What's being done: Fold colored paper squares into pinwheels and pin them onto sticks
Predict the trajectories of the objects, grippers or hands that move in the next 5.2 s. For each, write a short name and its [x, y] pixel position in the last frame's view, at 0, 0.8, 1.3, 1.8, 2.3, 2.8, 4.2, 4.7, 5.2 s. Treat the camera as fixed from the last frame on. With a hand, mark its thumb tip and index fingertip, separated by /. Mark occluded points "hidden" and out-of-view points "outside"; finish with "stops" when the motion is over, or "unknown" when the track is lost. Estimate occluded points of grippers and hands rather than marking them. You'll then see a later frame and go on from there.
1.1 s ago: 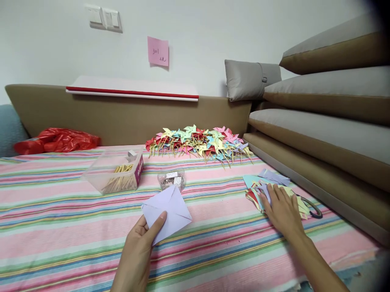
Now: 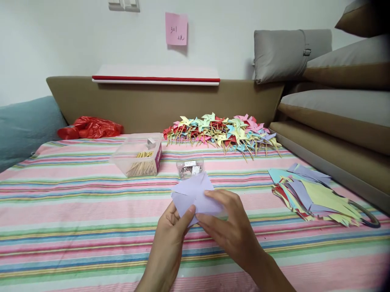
lavender paper pinwheel square: [196, 199] [198, 194] [196, 196] [194, 198] [202, 209] [206, 212] [189, 198] [192, 197] [199, 198]
left hand: [197, 202]/[193, 186] [203, 203]/[202, 193] [203, 205]/[202, 222] [203, 206]/[203, 221] [205, 213]/[196, 196] [207, 217]/[202, 198] [188, 195]/[186, 206] [193, 199]/[188, 214] [200, 201]/[195, 216]
right hand: [205, 217]/[199, 217] [206, 203]/[203, 209] [207, 204]/[204, 207] [205, 205]/[204, 208] [216, 200]/[206, 205] [208, 211]/[205, 211] [206, 217]/[200, 221] [204, 213]/[203, 215] [207, 207]/[207, 211]

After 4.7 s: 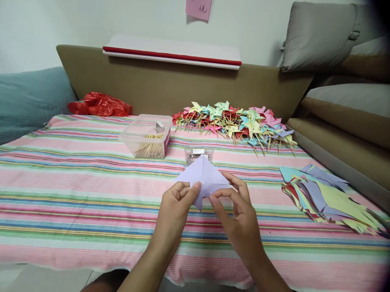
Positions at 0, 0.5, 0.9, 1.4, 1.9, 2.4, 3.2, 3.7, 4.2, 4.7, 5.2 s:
lavender paper pinwheel square: [202, 181] [208, 183] [210, 184] [212, 185] [215, 199] [218, 186] [202, 182] [200, 183] [206, 185] [209, 185] [211, 185]
left hand: [203, 182]/[196, 197] [210, 186]/[202, 200] [212, 187]/[204, 201] [210, 188]/[204, 200] [214, 200]/[211, 210] [217, 192]/[213, 187] [199, 179]/[200, 188] [197, 178]/[195, 190] [204, 183]/[204, 194] [209, 185]/[209, 196] [213, 187]/[210, 202]
right hand: [212, 197]/[211, 200] [216, 192]/[215, 197] [215, 193]/[218, 199] [235, 182]/[233, 178] [216, 200]/[212, 197] [221, 188]/[217, 183] [223, 190]/[224, 179] [215, 200]/[210, 201] [216, 195]/[215, 198] stops

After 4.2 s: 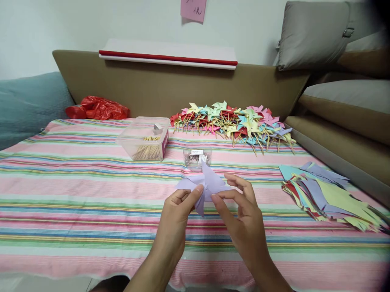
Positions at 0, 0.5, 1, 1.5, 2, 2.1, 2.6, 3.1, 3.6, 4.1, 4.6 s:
lavender paper pinwheel square: [204, 187] [208, 187] [209, 187] [210, 189] [215, 198] [216, 199] [219, 192] [213, 191] [193, 181] [196, 184] [206, 187]
left hand: [202, 185]/[203, 196] [207, 187]/[207, 198] [211, 190]/[209, 204] [210, 188]/[199, 208] [214, 197]/[203, 214] [214, 198]/[202, 215] [217, 197]/[214, 188] [215, 192]/[214, 206] [192, 177]/[192, 180] [196, 179]/[196, 185] [207, 187]/[202, 204]
right hand: [215, 197]/[214, 200] [214, 195]/[215, 201] [214, 195]/[216, 200] [221, 190]/[226, 185] [218, 201]/[209, 192] [217, 200]/[210, 193] [221, 193]/[215, 190] [216, 193]/[214, 193] [219, 194]/[223, 181] [209, 205]/[203, 207] [215, 195]/[215, 199]

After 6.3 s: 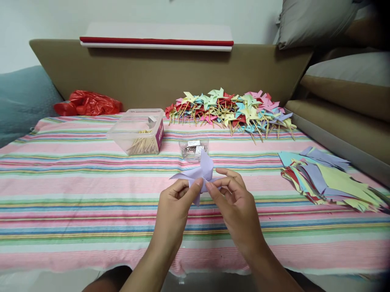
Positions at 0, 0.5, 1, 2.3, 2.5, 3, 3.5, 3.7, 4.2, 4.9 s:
lavender paper pinwheel square: [202, 178] [206, 182] [206, 183] [115, 149] [110, 150] [109, 152] [117, 151] [116, 151] [134, 152] [193, 159]
left hand: [203, 179]/[197, 198] [207, 184]/[197, 202] [207, 186]/[201, 199] [115, 150]/[112, 145] [109, 151]/[111, 149] [107, 150]/[111, 151] [115, 149]/[119, 146] [113, 149]/[116, 146] [134, 151]/[132, 150] [195, 161]/[192, 165]
right hand: [209, 185]/[210, 189] [210, 185]/[207, 183] [210, 185]/[207, 181] [183, 148]/[186, 147] [184, 153]/[186, 150] [183, 155]/[184, 151] [184, 150]/[187, 146] [210, 157]/[212, 160] [240, 185]/[233, 175] [234, 173]/[235, 178]

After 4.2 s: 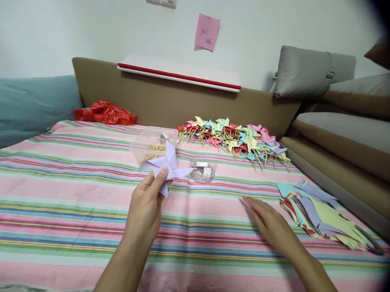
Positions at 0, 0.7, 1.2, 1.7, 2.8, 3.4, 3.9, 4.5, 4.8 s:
lavender paper pinwheel square: [168, 170] [216, 182] [231, 191] [244, 195] [244, 198] [246, 198] [246, 198] [247, 203] [254, 223]
small metal pin: [241, 199] [240, 197] [246, 204] [248, 202] [250, 204] [248, 204] hidden hidden hidden
left hand: [168, 169]/[167, 168] [219, 184]/[213, 187] [233, 193]/[229, 205] [243, 199]/[241, 209] [245, 206]/[245, 213] [241, 208]/[241, 206] [241, 209]/[243, 204] [241, 209]/[244, 206] [240, 220]/[255, 214]
right hand: [247, 210]/[240, 200] [240, 198]/[242, 203] [251, 202]/[247, 203] [254, 204]/[250, 206] [254, 206]/[252, 208] [255, 202]/[259, 205] [252, 203]/[244, 194] [252, 203]/[247, 203] [259, 217]/[259, 210]

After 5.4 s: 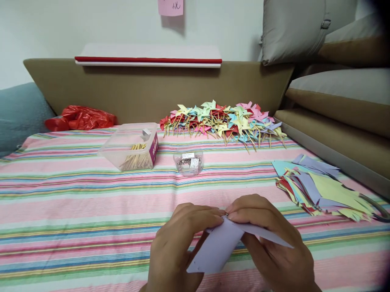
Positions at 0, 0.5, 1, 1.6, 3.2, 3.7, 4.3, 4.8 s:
lavender paper pinwheel square: [227, 236] [227, 236] [226, 235] [225, 223] [218, 204] [200, 206] [204, 189] [256, 160]
wooden stick: hidden hidden hidden hidden hidden hidden [148, 109] [215, 175]
left hand: [213, 232]/[226, 223] [211, 230]/[223, 220] [208, 232]/[224, 225] [214, 226]/[222, 216] [124, 160]/[125, 161] [145, 126]/[142, 122] [153, 113]/[148, 117] [220, 171]/[219, 176]
right hand: [237, 227]/[230, 220] [237, 226]/[230, 220] [238, 226]/[231, 220] [234, 215]/[229, 213] [222, 201]/[217, 203] [209, 203]/[204, 207] [210, 188]/[207, 190] [259, 163]/[257, 162]

